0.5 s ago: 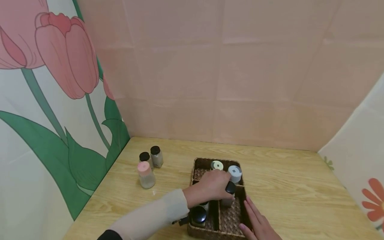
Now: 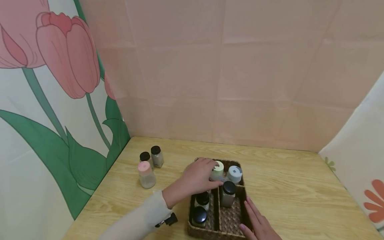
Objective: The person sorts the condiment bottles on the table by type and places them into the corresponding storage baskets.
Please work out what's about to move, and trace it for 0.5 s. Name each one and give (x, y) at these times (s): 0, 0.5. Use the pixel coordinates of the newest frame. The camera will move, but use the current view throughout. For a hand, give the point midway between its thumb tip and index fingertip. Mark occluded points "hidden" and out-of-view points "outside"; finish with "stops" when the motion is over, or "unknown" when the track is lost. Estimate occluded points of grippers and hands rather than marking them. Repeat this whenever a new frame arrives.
left hand: (230, 174) (203, 162)

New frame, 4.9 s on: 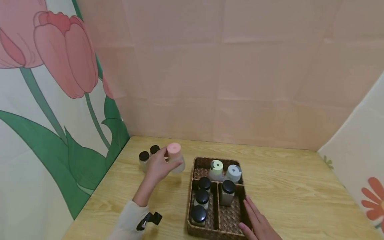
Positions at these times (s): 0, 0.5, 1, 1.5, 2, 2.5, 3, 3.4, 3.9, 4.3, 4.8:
pink-capped shaker bottle: (176, 157) (189, 156) (197, 157) (201, 159) (202, 162) (203, 165) (202, 168) stops
left hand: (188, 155) (201, 155) (210, 155) (214, 157) (215, 161) (215, 166) (214, 167) (212, 167) (196, 160) (184, 157) (166, 154)

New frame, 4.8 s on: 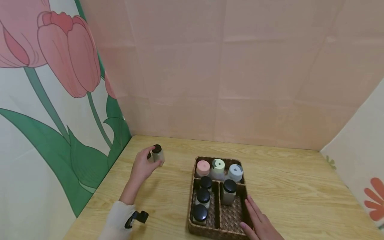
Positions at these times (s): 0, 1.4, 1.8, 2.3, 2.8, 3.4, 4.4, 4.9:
black-lidded glass spice jar: (149, 158) (147, 160) (147, 161) (146, 160) (147, 157) (158, 156) (186, 161) (200, 166)
left hand: (168, 153) (156, 157) (157, 160) (157, 159) (159, 158) (170, 158) (200, 162) (214, 166)

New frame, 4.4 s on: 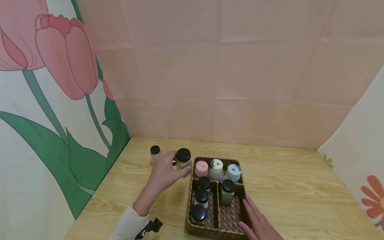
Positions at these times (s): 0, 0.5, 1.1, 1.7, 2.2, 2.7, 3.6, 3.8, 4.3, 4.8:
black-lidded glass spice jar: (184, 161) (198, 167) (217, 177) (228, 189) (230, 196) (229, 199) (230, 204) (229, 205) (230, 205) (226, 206)
left hand: (198, 162) (212, 166) (231, 179) (242, 191) (245, 200) (241, 203) (238, 206) (239, 207) (238, 204) (231, 192)

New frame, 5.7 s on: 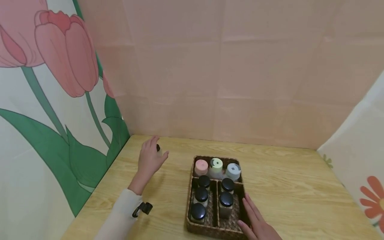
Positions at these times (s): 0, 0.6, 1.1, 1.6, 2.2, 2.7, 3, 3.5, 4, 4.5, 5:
black-lidded glass spice jar: (158, 151) (157, 153) (157, 153) (157, 154) (161, 150) (167, 152) (175, 154) (188, 162) (205, 175) (220, 188) (229, 198)
left hand: (174, 145) (167, 147) (167, 151) (166, 153) (172, 149) (179, 149) (187, 151) (203, 159) (220, 173) (236, 185) (245, 199)

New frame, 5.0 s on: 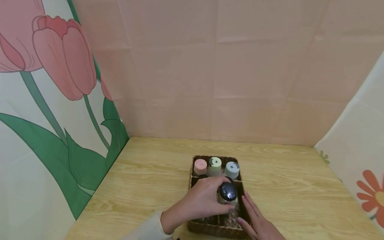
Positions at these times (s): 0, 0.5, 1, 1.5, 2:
black-lidded glass spice jar: (227, 195) (231, 205) (230, 208) (231, 214) (230, 216)
left hand: (244, 197) (246, 207) (245, 212) (244, 216) (242, 218)

